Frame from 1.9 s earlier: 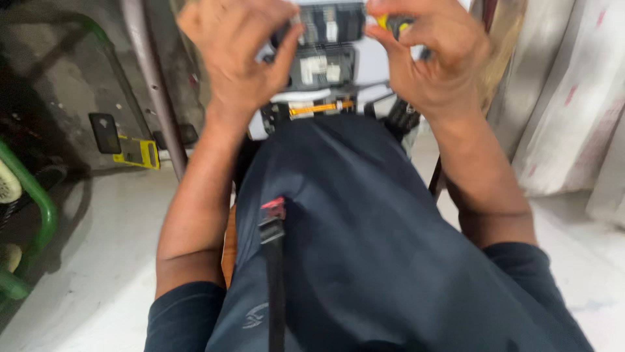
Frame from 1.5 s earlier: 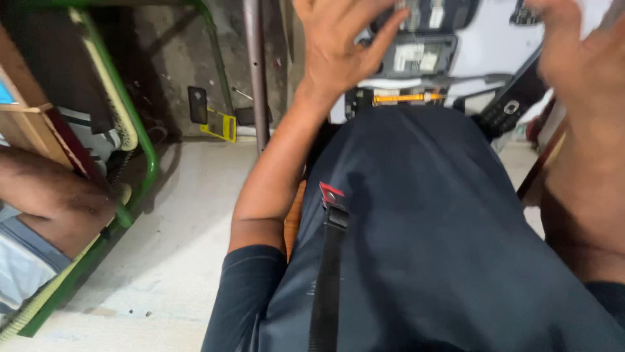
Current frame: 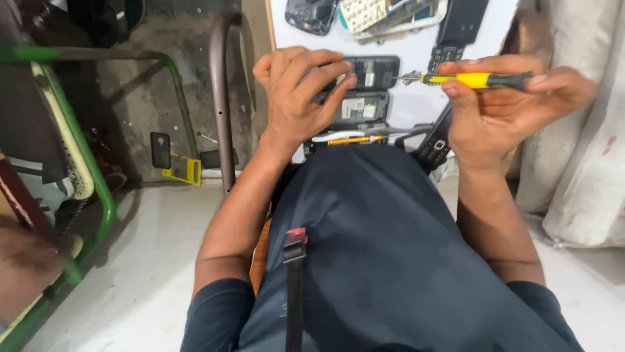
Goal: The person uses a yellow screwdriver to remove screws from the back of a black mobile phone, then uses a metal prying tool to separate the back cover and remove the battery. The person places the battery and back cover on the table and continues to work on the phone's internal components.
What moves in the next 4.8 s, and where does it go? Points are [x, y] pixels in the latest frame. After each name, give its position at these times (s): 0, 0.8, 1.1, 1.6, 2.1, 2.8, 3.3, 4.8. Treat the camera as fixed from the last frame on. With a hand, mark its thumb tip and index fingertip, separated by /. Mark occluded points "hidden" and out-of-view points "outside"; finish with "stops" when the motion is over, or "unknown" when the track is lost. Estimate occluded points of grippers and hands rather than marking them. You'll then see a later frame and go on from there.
yellow and black screwdriver: [469, 80] [473, 79] [461, 96] [453, 107] [448, 109] [444, 110] [446, 110] [438, 111]
left hand: [354, 77]/[347, 68] [376, 102]/[372, 94] [368, 98]/[366, 88] [367, 100]/[366, 88] [366, 100]/[364, 90] [366, 100]/[364, 89] [366, 101]/[364, 90] [365, 101]/[363, 94]
right hand: [445, 78]/[519, 76] [458, 78]/[531, 76] [450, 94]/[528, 95] [435, 104]/[514, 106] [428, 105]/[507, 110] [425, 106]/[502, 111] [426, 103]/[503, 109] [418, 109]/[490, 113]

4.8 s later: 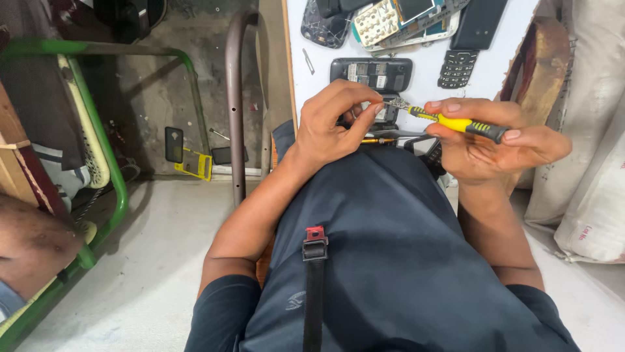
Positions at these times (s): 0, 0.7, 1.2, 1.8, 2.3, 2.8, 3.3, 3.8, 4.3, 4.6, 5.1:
yellow and black screwdriver: [452, 121] [428, 86] [409, 80] [380, 81] [379, 72] [382, 69] [380, 82] [426, 121] [418, 115] [414, 118] [387, 80]
left hand: [377, 105]/[376, 99] [339, 93]/[335, 89] [341, 95]/[337, 92] [342, 96]/[338, 91] [340, 92]/[334, 88] [341, 93]/[336, 90] [340, 92]/[336, 88] [343, 94]/[353, 87] [343, 95]/[355, 89] [345, 95]/[357, 90] [324, 91]/[314, 63]
right hand: [431, 117]/[505, 126] [408, 90]/[472, 91] [393, 84]/[447, 86] [383, 90]/[407, 95] [368, 84]/[396, 84] [366, 81]/[400, 74] [364, 84]/[394, 87] [415, 112]/[483, 121] [407, 109]/[474, 126] [402, 109]/[464, 130] [375, 88]/[430, 84]

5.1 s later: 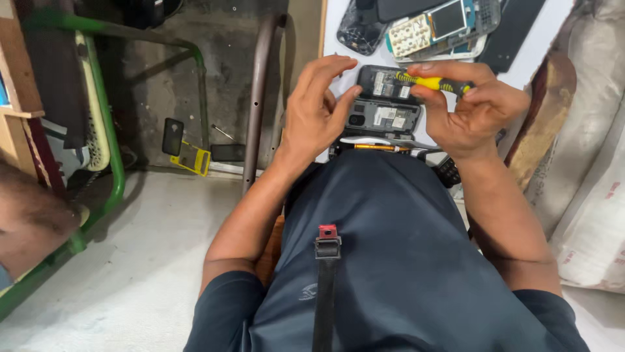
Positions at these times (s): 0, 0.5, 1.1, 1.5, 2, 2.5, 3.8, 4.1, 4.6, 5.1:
yellow and black screwdriver: [428, 83] [411, 73] [387, 70] [392, 74] [393, 73] [390, 77] [483, 95] [485, 95] [432, 106] [424, 109]
left hand: [356, 89]/[352, 61] [360, 88]/[358, 66] [313, 70]/[308, 63] [307, 71]/[284, 44] [356, 86]/[357, 55] [369, 101]/[370, 44] [405, 110]/[402, 94] [389, 102]/[389, 94] [362, 87]/[376, 71] [359, 86]/[371, 68]
right hand: [413, 90]/[473, 89] [399, 79]/[442, 77] [368, 89]/[404, 86] [374, 85]/[411, 91] [380, 78]/[411, 77] [373, 82]/[406, 81] [478, 91]/[532, 91] [478, 95]/[541, 93] [412, 110]/[475, 110] [407, 114]/[464, 116]

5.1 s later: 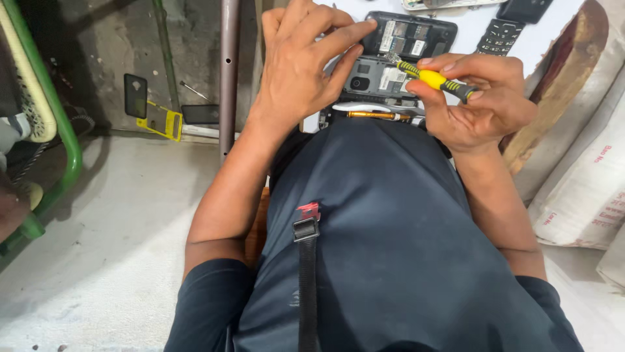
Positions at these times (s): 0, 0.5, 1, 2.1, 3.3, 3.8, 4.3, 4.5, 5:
yellow and black screwdriver: [432, 78] [431, 82] [425, 85] [396, 89] [393, 98] [502, 72] [501, 85] [496, 91] [507, 112]
left hand: [353, 48]/[370, 24] [353, 50]/[369, 26] [352, 48]/[368, 24] [352, 50]/[364, 28] [358, 51]/[369, 27] [383, 62]/[397, 43] [416, 83]/[428, 67] [412, 81]/[421, 72] [388, 64]/[395, 63]
right hand: [410, 83]/[480, 88] [409, 87]/[479, 95] [403, 92]/[464, 102] [380, 96]/[423, 115] [380, 112]/[413, 115] [485, 71]/[557, 72] [491, 88]/[564, 87] [484, 92]/[560, 93] [484, 107]/[574, 130]

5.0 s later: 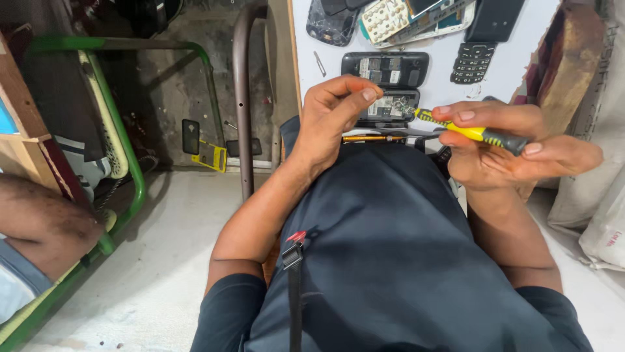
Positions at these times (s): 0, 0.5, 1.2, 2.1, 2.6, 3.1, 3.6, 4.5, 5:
yellow and black screwdriver: [466, 130] [460, 132] [451, 127] [399, 54] [391, 44] [391, 31] [388, 14] [398, 22] [405, 31]
left hand: [369, 94]/[376, 92] [371, 94]/[381, 97] [373, 87]/[382, 87] [357, 101]/[349, 81] [357, 100]/[347, 75] [357, 100]/[349, 78] [356, 101]/[350, 79] [349, 82]/[342, 57] [349, 78]/[346, 71]
right hand: [447, 127]/[525, 142] [438, 125]/[517, 143] [430, 117]/[504, 138] [383, 62]/[441, 51] [380, 51]/[431, 37] [378, 39]/[428, 17] [397, 17]/outside outside [396, 42]/[462, 2]

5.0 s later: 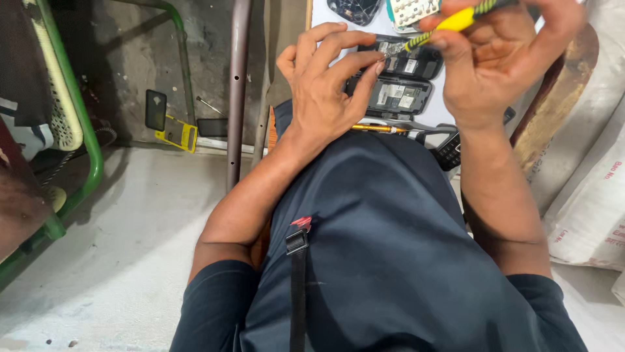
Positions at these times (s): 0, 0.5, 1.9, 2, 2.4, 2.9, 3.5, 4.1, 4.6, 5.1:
yellow and black screwdriver: [455, 22] [436, 62] [398, 52] [404, 48] [395, 56] hidden hidden hidden hidden hidden
left hand: [377, 66]/[377, 58] [374, 67]/[374, 40] [364, 65]/[359, 33] [350, 57]/[349, 31] [348, 37]/outside [359, 41]/outside [360, 35]/outside stops
right hand: [439, 32]/outside [421, 66]/[490, 58] [386, 61]/[429, 52] [395, 53]/[434, 51] [383, 68]/[413, 64] [381, 81]/[406, 68] [388, 80]/[399, 85] [384, 82]/[396, 82] [378, 82]/[393, 83] [366, 104]/[389, 102]

